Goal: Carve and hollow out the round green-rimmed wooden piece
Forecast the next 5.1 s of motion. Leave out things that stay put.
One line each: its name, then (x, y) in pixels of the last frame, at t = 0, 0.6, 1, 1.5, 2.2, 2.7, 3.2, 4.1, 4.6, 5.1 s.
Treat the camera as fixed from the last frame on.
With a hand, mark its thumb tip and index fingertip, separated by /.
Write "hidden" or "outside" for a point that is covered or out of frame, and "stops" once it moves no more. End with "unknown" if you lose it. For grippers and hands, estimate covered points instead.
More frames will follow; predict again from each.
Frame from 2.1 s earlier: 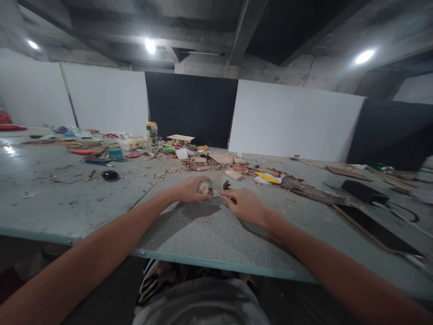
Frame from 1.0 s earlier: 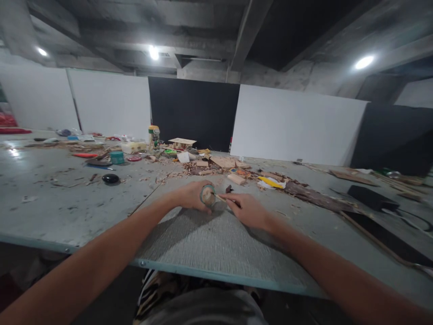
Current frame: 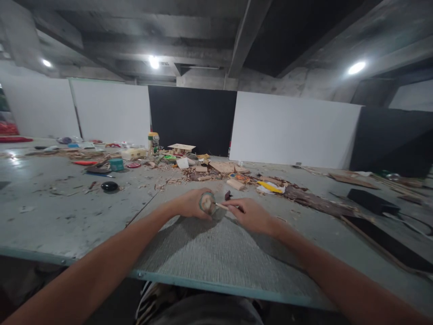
left hand: (211, 222)/(214, 197) (209, 221)/(214, 198) (208, 220)/(214, 196) (208, 217)/(216, 195) (208, 214)/(216, 195) (209, 212)/(218, 196) (209, 209)/(217, 194) stops
right hand: (228, 207)/(216, 207) (228, 207)/(215, 207) (228, 207)/(215, 205) (227, 207)/(216, 205) (226, 206)/(215, 201) (228, 205)/(217, 201) (227, 207)/(218, 204) (228, 207)/(218, 202) (228, 207)/(218, 202) (229, 204)/(219, 198)

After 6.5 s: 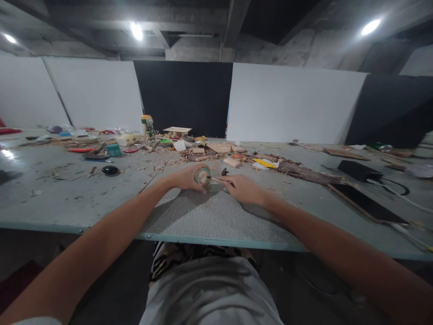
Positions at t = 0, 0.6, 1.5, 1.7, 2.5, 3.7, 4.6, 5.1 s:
wooden-handled carving tool: (222, 182) (223, 177) (222, 186) (225, 182) (224, 176) (215, 176) stops
left hand: (206, 193)/(211, 173) (207, 194)/(211, 173) (208, 196)/(211, 172) (207, 195)/(212, 171) (210, 178)/(205, 176) (201, 157)/(210, 164) (206, 163)/(214, 168) (207, 162)/(213, 168)
right hand: (222, 182)/(213, 180) (223, 177)/(215, 176) (222, 188)/(213, 189) (227, 183)/(223, 187) (226, 177)/(220, 177) (218, 177)/(216, 186) (216, 178)/(211, 185) (217, 179)/(213, 188)

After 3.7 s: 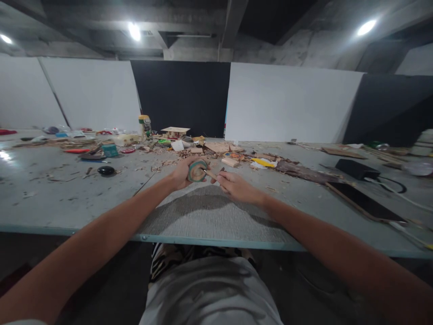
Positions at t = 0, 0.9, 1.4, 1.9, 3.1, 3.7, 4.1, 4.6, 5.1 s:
left hand: (198, 156)/(207, 163) (203, 162)/(211, 168) (204, 161)/(210, 168) (204, 162)/(210, 168) (202, 164)/(208, 170) (204, 165)/(207, 173) (202, 162)/(210, 168) (203, 163)/(212, 170) (206, 168)/(208, 174)

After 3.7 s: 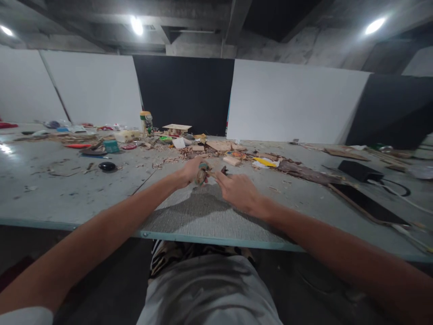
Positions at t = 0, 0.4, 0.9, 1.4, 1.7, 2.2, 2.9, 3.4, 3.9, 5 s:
left hand: (206, 163)/(210, 172) (204, 160)/(212, 166) (205, 162)/(215, 168) (209, 166)/(210, 172) (207, 164)/(211, 172) (208, 165)/(211, 172) (205, 161)/(213, 170) (208, 163)/(212, 172) (206, 164)/(210, 169) (198, 153)/(210, 162)
right hand: (221, 182)/(215, 176) (215, 178)/(215, 184) (216, 174)/(216, 186) (217, 179)/(216, 186) (219, 179)/(214, 175) (216, 183)/(211, 180) (216, 177)/(217, 187) (215, 178)/(210, 187) (217, 182)/(214, 187) (213, 182)/(209, 185)

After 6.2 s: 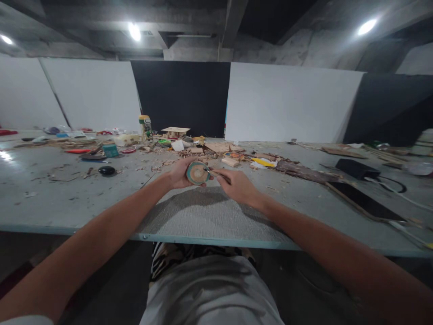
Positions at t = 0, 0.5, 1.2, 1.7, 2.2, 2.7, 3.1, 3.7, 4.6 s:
right hand: (217, 177)/(209, 170) (218, 177)/(212, 172) (218, 180)/(217, 187) (219, 179)/(218, 186) (218, 180)/(218, 187) (218, 181)/(217, 187) (218, 181)/(216, 187) (218, 179)/(215, 180) (217, 180)/(213, 181)

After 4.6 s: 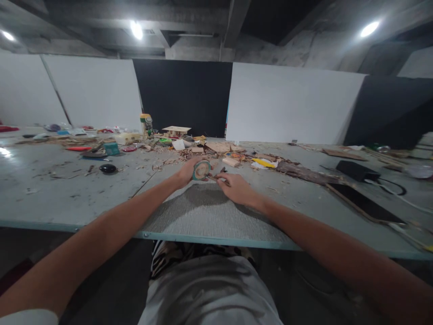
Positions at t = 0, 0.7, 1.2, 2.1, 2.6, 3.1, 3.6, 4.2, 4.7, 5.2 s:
round green-rimmed wooden piece: (202, 170) (201, 174) (198, 169) (193, 160) (194, 167) (189, 162) (196, 165) (198, 164) (197, 162) (203, 173)
wooden-handled carving tool: (219, 179) (219, 180) (218, 180) (218, 174) (236, 174) (235, 166) (231, 165) hidden hidden (231, 134)
right hand: (218, 180)/(214, 180) (220, 182)/(214, 181) (221, 185)/(219, 189) (219, 180)/(215, 176) (231, 175)/(230, 174) (237, 175)/(226, 163) (224, 177)/(224, 161) unknown

